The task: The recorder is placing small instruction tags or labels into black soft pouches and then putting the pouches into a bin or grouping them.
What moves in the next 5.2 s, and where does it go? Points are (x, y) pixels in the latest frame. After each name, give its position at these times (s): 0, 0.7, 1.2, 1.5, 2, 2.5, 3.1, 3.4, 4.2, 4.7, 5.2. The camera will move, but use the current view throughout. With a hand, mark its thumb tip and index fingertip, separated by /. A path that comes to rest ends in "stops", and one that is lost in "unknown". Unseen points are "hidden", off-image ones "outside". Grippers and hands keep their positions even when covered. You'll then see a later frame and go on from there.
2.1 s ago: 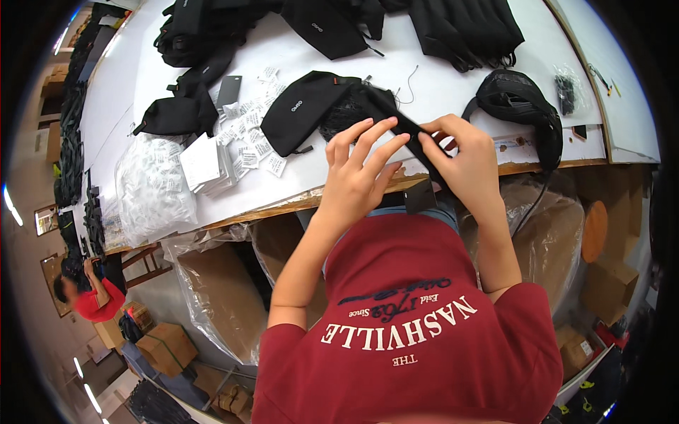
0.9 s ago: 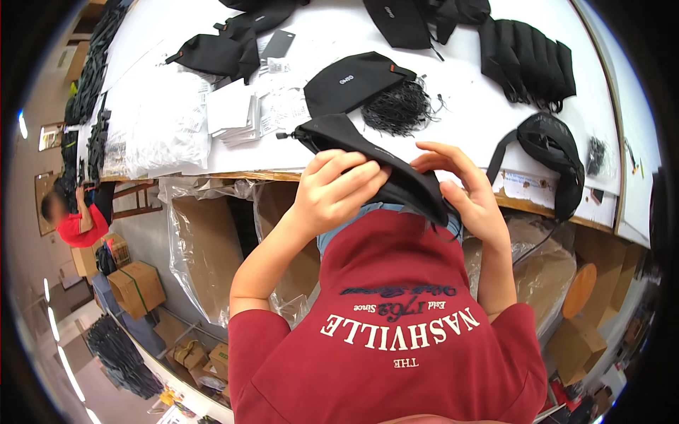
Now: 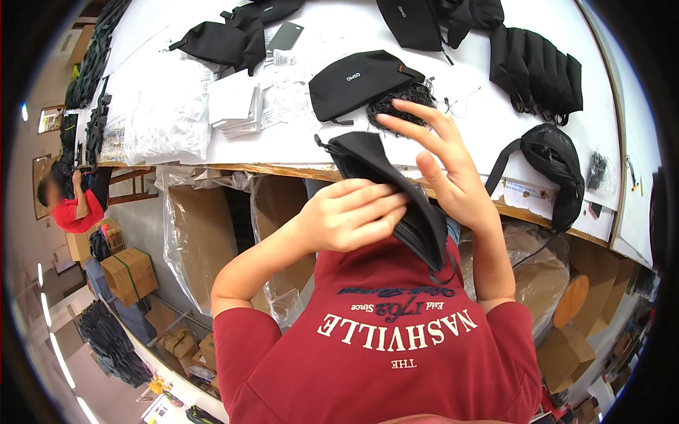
black zippered pouch: (390, 193) (362, 214) (369, 222) (373, 220) (378, 216) (373, 207) (359, 186) (361, 170) (371, 163) (362, 156) (334, 139)
folded black and white hang tag: hidden (451, 203) (450, 99) (427, 109) (401, 125) hidden hidden hidden hidden hidden hidden
small white sachet: hidden hidden hidden hidden hidden hidden (316, 110) (355, 150) hidden hidden hidden
left hand: (383, 214)/(389, 212) (352, 225)/(347, 216) (361, 233)/(353, 223) unknown
right hand: (412, 158)/(392, 122) (441, 227)/(441, 188) (453, 94)/(440, 103) (446, 98)/(425, 122) (402, 127)/(424, 157) (382, 223)/(397, 210) (395, 207)/(401, 198) (391, 185)/(392, 176) (427, 112)/(428, 82) (399, 163)/(396, 155) (382, 206)/(377, 200)

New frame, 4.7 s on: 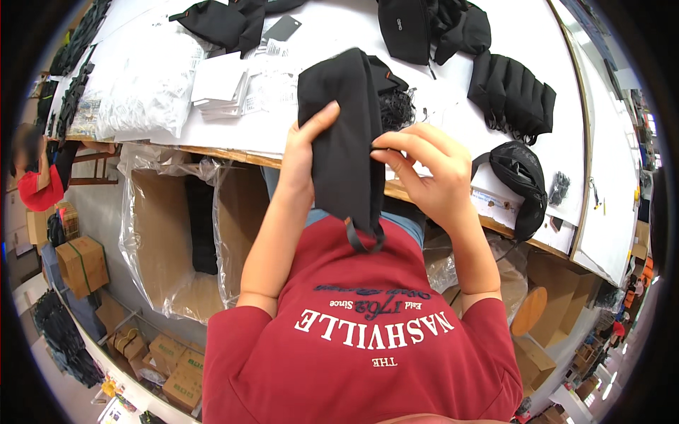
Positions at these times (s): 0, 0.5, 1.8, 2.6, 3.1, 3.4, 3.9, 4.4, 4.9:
black zippered pouch: (348, 143) (322, 125) (272, 125) (304, 114) (359, 163) (370, 167) (380, 190) (501, 117) (546, 119)
left hand: (335, 108)/(344, 102) (308, 88)/(321, 82) (222, 91)/(250, 102) (263, 84)/(284, 75) (320, 177)/(293, 118) (332, 199)/(320, 150) (285, 217)/(331, 191) (284, 166)/(293, 165) (315, 189)/(320, 191)
right hand: (385, 153)/(385, 143) (366, 192)/(364, 182) (384, 193)/(376, 193) (380, 176)/(371, 145) (403, 175)/(407, 134) (421, 178)/(430, 151) (424, 225)/(441, 197) (526, 138)/(533, 139) (543, 125)/(541, 126)

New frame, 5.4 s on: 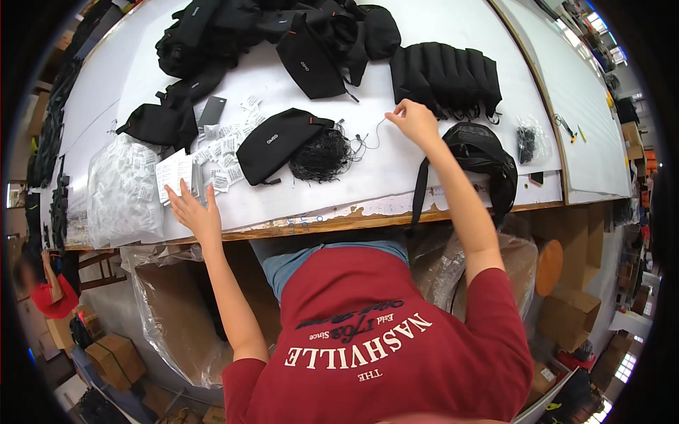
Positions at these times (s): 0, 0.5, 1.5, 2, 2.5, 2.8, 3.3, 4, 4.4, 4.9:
black zippered pouch: (276, 143) (276, 143) (276, 143) (276, 143) (276, 143) (276, 143) (265, 147) (295, 177) (288, 182) (287, 188)
folded black and white hang tag: (174, 176) (175, 180) (246, 193) (297, 214) (328, 232) (341, 218) (357, 194) (339, 204) (335, 212) (334, 238)
thin black tag string: (375, 134) (385, 124) (341, 162) (305, 180) (338, 198) (357, 184) (384, 171) (340, 189) (343, 196) (336, 207)
left hand: (207, 186)/(181, 179) (182, 189)/(182, 187) (249, 188)/(247, 175) (302, 199)/(296, 178) (331, 201)/(333, 199) (325, 144)/(328, 142) (318, 120)/(314, 114) (305, 193)/(304, 190) (320, 209)/(320, 206) (328, 217)/(325, 215)
right hand: (386, 117)/(397, 114) (387, 106)/(388, 109) (347, 176)/(345, 172) (310, 188)/(315, 184) (338, 200)/(341, 199) (363, 186)/(360, 190) (390, 178)/(384, 181) (350, 194)/(348, 183) (360, 189)/(360, 185) (341, 202)/(342, 201)

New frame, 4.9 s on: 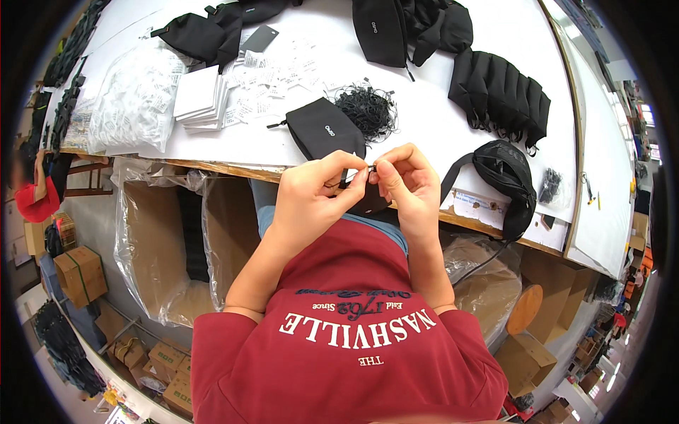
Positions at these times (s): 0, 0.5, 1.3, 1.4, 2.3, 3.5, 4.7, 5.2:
black zippered pouch: (326, 131) (326, 131) (326, 131) (326, 131) (357, 139) (343, 148) (287, 193) (319, 236)
folded black and white hang tag: (369, 197) (369, 200) (359, 206) (359, 206) (359, 209) hidden (438, 125) (392, 130)
left hand: (360, 176)/(358, 172) (356, 174)/(354, 171) (353, 176)/(349, 174) (352, 177)/(348, 174) (344, 165)/(350, 148) (327, 165)/(326, 155) (266, 210)/(264, 189) (310, 253)/(298, 242)
right hand: (381, 164)/(381, 164) (375, 163)/(377, 165) (372, 162)/(371, 166) (373, 162)/(371, 167) (377, 149)/(372, 138) (384, 160)/(378, 119) (439, 134)/(432, 135) (401, 127)/(380, 136)

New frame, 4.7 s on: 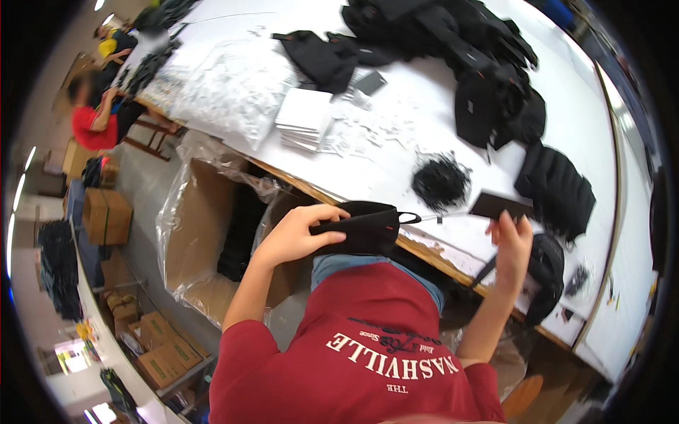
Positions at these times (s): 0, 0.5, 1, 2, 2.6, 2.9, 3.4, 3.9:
black zippered pouch: (361, 229) (380, 274) (379, 274) (395, 259) (382, 252) (401, 212) (395, 185) (392, 183)
folded black and white hang tag: (501, 207) (462, 201) (453, 209) hidden hidden hidden hidden hidden
small white sachet: hidden hidden (338, 145) (338, 145) (350, 143) (406, 188) (402, 183) hidden
left hand: (341, 237)/(343, 219) (368, 287)/(359, 274) (369, 291)/(360, 279) (382, 262)/(384, 252) (351, 147)/(348, 136) (388, 187)/(386, 180) (382, 200)/(358, 148) (386, 183)/(383, 163)
right hand: (500, 215)/(494, 214) (470, 200)/(452, 204) (457, 210)/(440, 204) (403, 264)/(411, 259) (397, 270)/(395, 250) (419, 236)/(414, 223) (417, 223)/(418, 208) (446, 222)/(438, 225)

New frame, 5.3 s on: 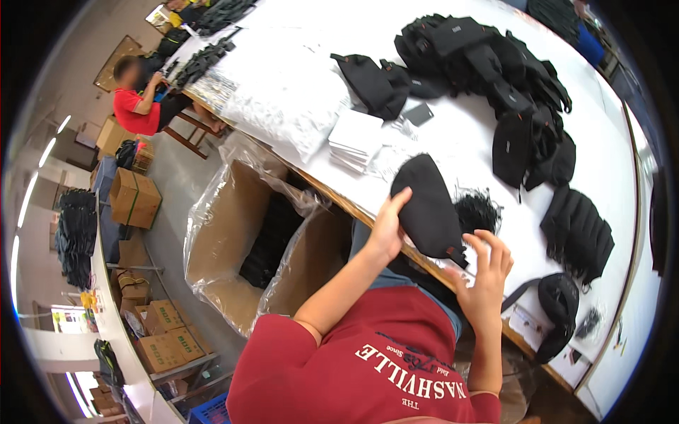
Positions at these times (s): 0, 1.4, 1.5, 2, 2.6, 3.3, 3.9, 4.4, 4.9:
black zippered pouch: (429, 208) (564, 213) (615, 224) (604, 268) stops
folded black and white hang tag: (355, 131) (355, 131) (355, 131) (355, 131) (358, 123) (404, 253) (393, 304) (392, 290) (415, 282)
thin black tag string: hidden hidden hidden hidden hidden (507, 256) (502, 252) (534, 217) (524, 204)
left hand: (406, 189)/(416, 188) (384, 189)/(394, 182) (374, 186)/(382, 183) (384, 192)/(387, 189) (371, 142)/(374, 123) (393, 240)/(401, 231) (382, 314)/(394, 298) (388, 299)/(400, 287) (412, 284)/(423, 265)
right hand: (451, 267)/(467, 238) (560, 252)/(567, 237) (601, 254)/(611, 248) (592, 283)/(601, 272) (540, 255)/(544, 244) (516, 278)/(519, 275) (519, 260)/(523, 262) (559, 206)/(558, 204) (536, 192)/(540, 183)

